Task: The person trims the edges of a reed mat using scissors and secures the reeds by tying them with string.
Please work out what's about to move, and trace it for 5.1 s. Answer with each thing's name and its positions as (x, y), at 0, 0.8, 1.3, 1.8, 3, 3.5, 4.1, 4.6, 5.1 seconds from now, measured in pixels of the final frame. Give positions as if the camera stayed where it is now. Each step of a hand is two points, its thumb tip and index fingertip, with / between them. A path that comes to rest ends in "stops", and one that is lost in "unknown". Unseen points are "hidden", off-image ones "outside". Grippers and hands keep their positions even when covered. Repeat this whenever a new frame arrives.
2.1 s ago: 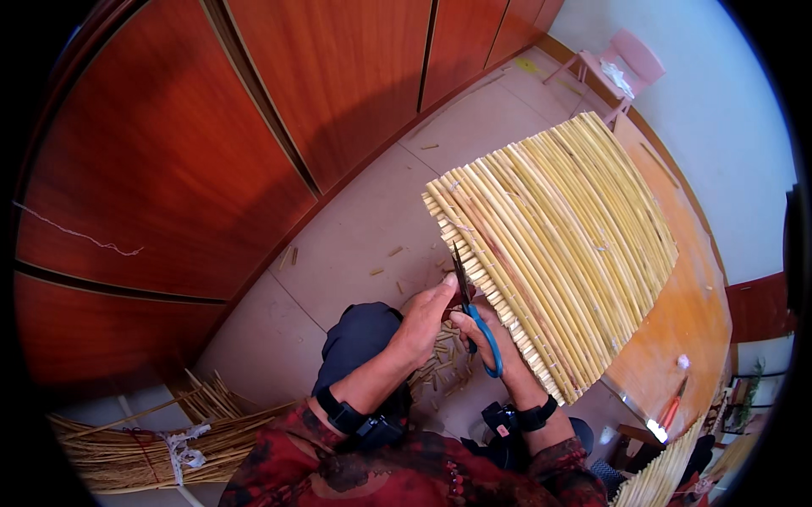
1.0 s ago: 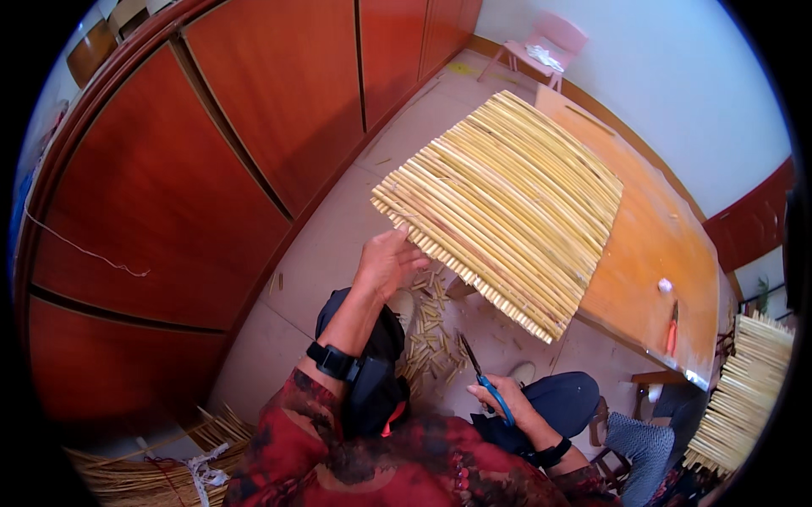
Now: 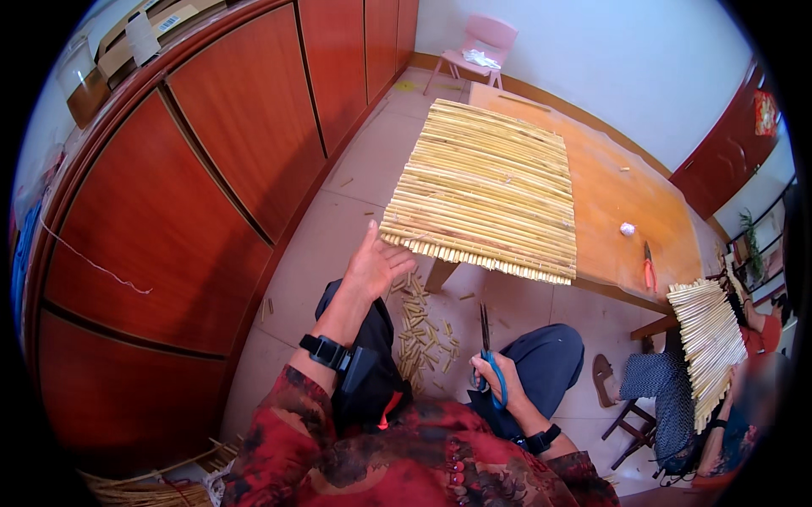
trimmed reed mat: (487, 185) (482, 183) (476, 180) stops
blue-handled scissors: (487, 356) (463, 313) (458, 297) (454, 285) (454, 277) (456, 278) (457, 276) (461, 280) (470, 303)
left hand: (373, 222)/(403, 237) (388, 220)/(407, 227) (388, 216)/(405, 224) (390, 216)/(405, 225) (390, 217)/(405, 224) (390, 217)/(405, 226) (391, 217)/(406, 225) (392, 216)/(406, 225) (378, 216)/(395, 227)
right hand: (476, 362)/(475, 369) (451, 326)/(462, 327) (447, 311)/(459, 312) (446, 298)/(462, 304) (446, 290)/(469, 298) (446, 292)/(470, 299) (448, 291)/(473, 297) (456, 293)/(473, 292) (461, 319)/(479, 318)

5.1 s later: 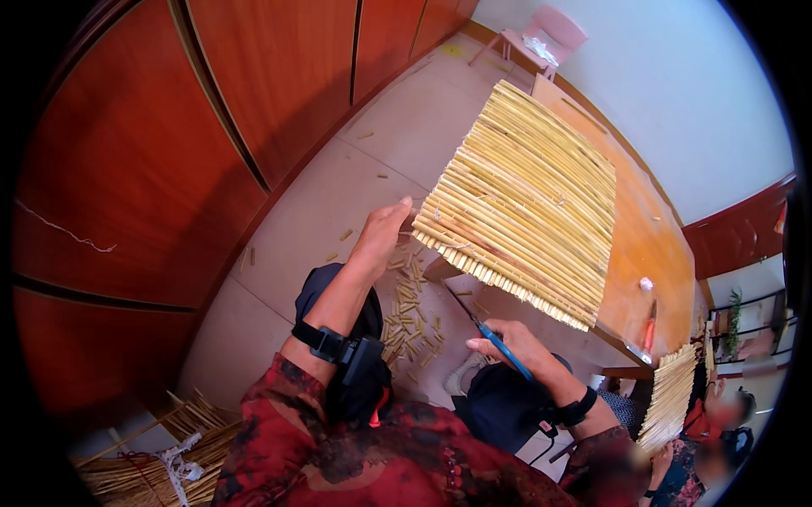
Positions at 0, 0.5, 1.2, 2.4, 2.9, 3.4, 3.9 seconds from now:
trimmed reed mat: (528, 198) (531, 198) (557, 206) (679, 158) (658, 234) (582, 227) (584, 237)
blue-handled scissors: (483, 328) (452, 319) (483, 375) (515, 384) (521, 393) (530, 422) (518, 417)
left hand: (409, 200)/(423, 218) (406, 201)/(422, 218) (422, 220)/(436, 227) (494, 144)/(484, 81) (608, 314)/(639, 300) (552, 352)/(573, 339) (496, 223)/(493, 248)
right hand: (471, 345)/(486, 345) (441, 332)/(450, 333) (472, 386)/(477, 385) (504, 391)/(499, 389) (508, 402)/(503, 397) (520, 429)/(511, 421) (508, 422)/(500, 418)

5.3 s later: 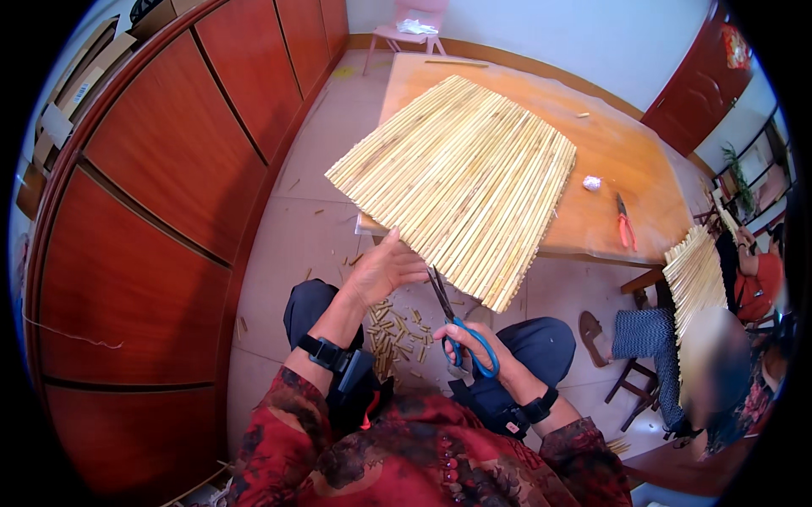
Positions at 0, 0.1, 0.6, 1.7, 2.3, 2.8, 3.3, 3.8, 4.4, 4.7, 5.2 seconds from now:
trimmed reed mat: (459, 180) (458, 182) (454, 182) (443, 181) (455, 185) (453, 179) (457, 175) (437, 173) (435, 165) (435, 165) (428, 168)
blue-handled scissors: (453, 322) (446, 311) (448, 300) (470, 298) (478, 344) (485, 338) (569, 303) (592, 253) (584, 223) (574, 213) (571, 206)
left hand: (393, 228)/(419, 249) (400, 229)/(423, 243) (404, 232)/(420, 243) (405, 235)/(429, 246) (409, 235)/(438, 244) (428, 259)/(438, 271) (411, 236)/(426, 241) (415, 264)/(429, 258) (361, 292)/(374, 296) (303, 257)/(327, 259) (318, 235)/(335, 231)
right hand: (450, 327)/(438, 341) (446, 320)/(432, 334) (453, 318)/(439, 331) (488, 337)/(500, 302) (487, 370)/(485, 367) (493, 366)/(490, 358) (555, 310)/(560, 302) (574, 260)/(580, 261) (580, 238)/(590, 229) (573, 226)/(581, 218) (573, 222)/(582, 210)

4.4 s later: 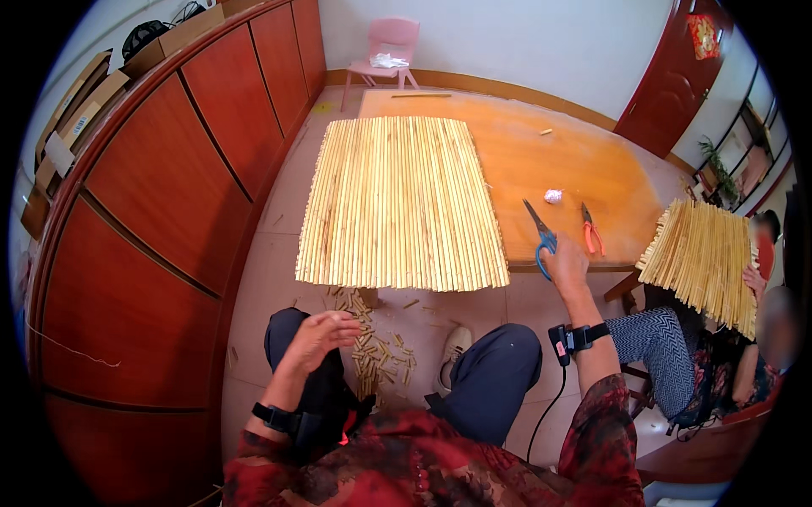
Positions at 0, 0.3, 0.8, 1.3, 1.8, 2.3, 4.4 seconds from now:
blue-handled scissors: (543, 236) (535, 227) (532, 222) (527, 226) stops
left hand: (338, 317)/(351, 321) (284, 287)/(307, 289) (297, 267)/(313, 263) (373, 304)/(362, 263) (381, 309)/(386, 269) (385, 306)/(392, 271) unknown
right hand: (546, 251)/(556, 241) (540, 241)/(548, 232) (540, 237)/(549, 225) (459, 285)/(463, 252) (457, 297)/(459, 263) (491, 255)/(493, 228) (698, 224)/(640, 165)

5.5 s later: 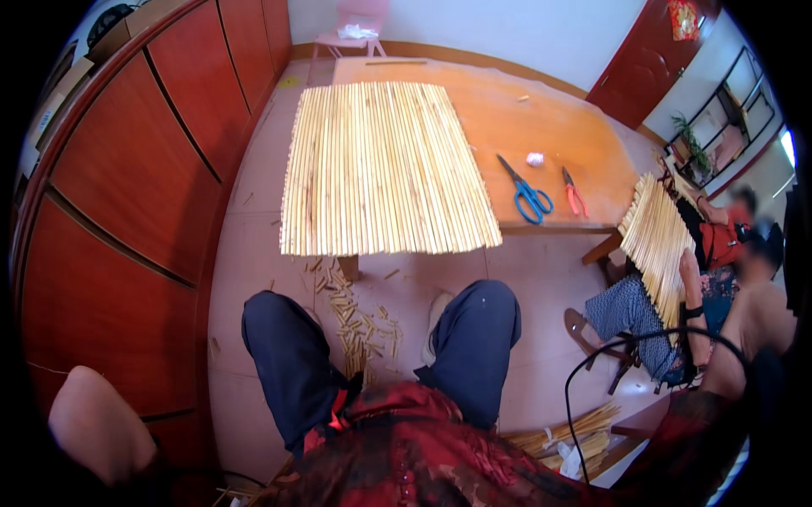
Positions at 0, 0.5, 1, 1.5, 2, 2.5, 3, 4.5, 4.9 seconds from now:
untrimmed reed mat with ragged edges: (657, 247) (657, 247) (657, 247) (657, 247) (657, 247) (657, 247) (657, 247) (657, 247) (697, 245)
left hand: (155, 328)/(184, 250) (180, 342)/(199, 276) unknown

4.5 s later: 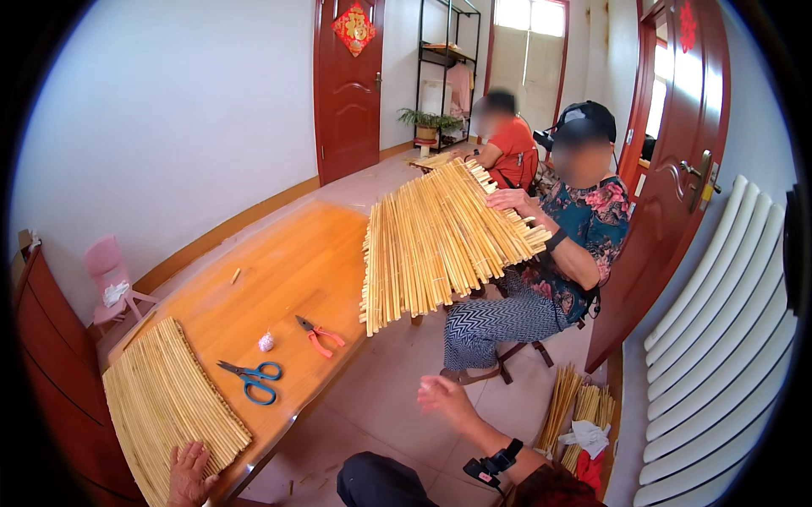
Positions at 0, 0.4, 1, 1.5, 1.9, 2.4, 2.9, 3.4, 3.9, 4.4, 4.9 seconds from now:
untrimmed reed mat with ragged edges: (438, 241) (444, 254) (444, 264) (433, 256) (353, 294) (245, 372) (220, 355) (137, 370) (235, 334) (278, 464) outside
thin white string: hidden hidden hidden hidden hidden (443, 292) (408, 344) (410, 393) hidden hidden hidden
left hand: (212, 475)/(205, 451) outside/(292, 500) (324, 495)/(324, 485) (370, 396)/(382, 389) (303, 430)/(307, 412) (173, 506)/(173, 485) outside/(152, 484) (139, 490)/(138, 456) (142, 495)/(152, 468) outside outside
right hand: (421, 391)/(418, 387) (472, 299)/(464, 303) (456, 309)/(457, 305) (444, 342)/(447, 329) (370, 442)/(365, 420) (434, 351)/(429, 337) (305, 383)/(298, 366) (268, 423)/(256, 426) (341, 387)/(316, 380) (362, 463)/(350, 454) (378, 490)/(370, 483)

